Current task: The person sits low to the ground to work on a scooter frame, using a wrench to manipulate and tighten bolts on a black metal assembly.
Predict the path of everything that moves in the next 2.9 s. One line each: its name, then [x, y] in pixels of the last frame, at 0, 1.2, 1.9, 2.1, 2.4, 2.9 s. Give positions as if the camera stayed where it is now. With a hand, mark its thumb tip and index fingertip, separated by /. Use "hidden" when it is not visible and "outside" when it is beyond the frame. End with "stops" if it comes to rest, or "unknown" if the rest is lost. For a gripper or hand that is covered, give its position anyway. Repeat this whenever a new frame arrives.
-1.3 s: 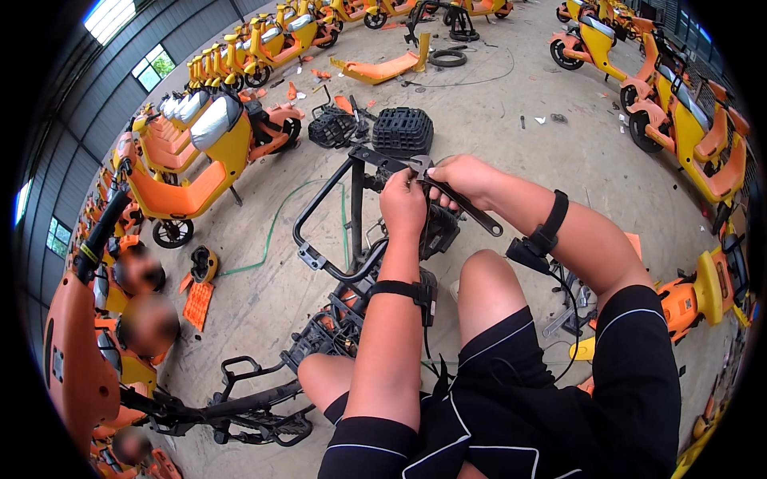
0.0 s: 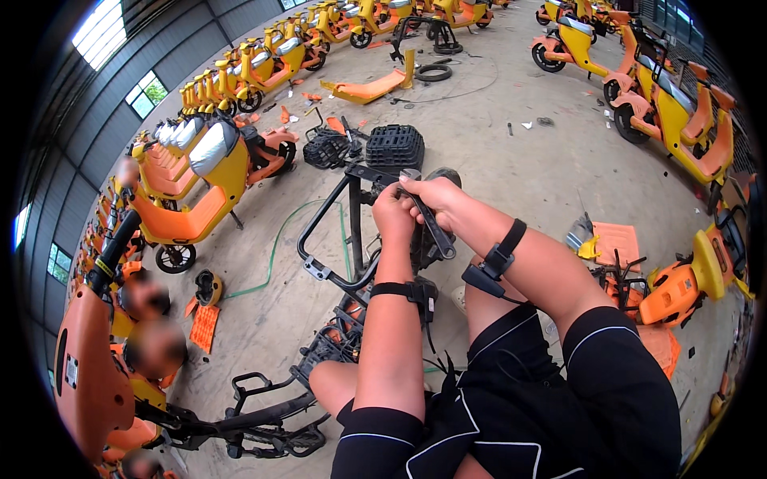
black adjustable wrench: [428, 217] [430, 213] [434, 214] [438, 214] [444, 209] [445, 206]
right hand: [404, 179]/[402, 195] [405, 183]/[404, 194] [403, 182]/[408, 196] [404, 191]/[422, 182] [414, 200]/[427, 175] [423, 199]/[425, 171]

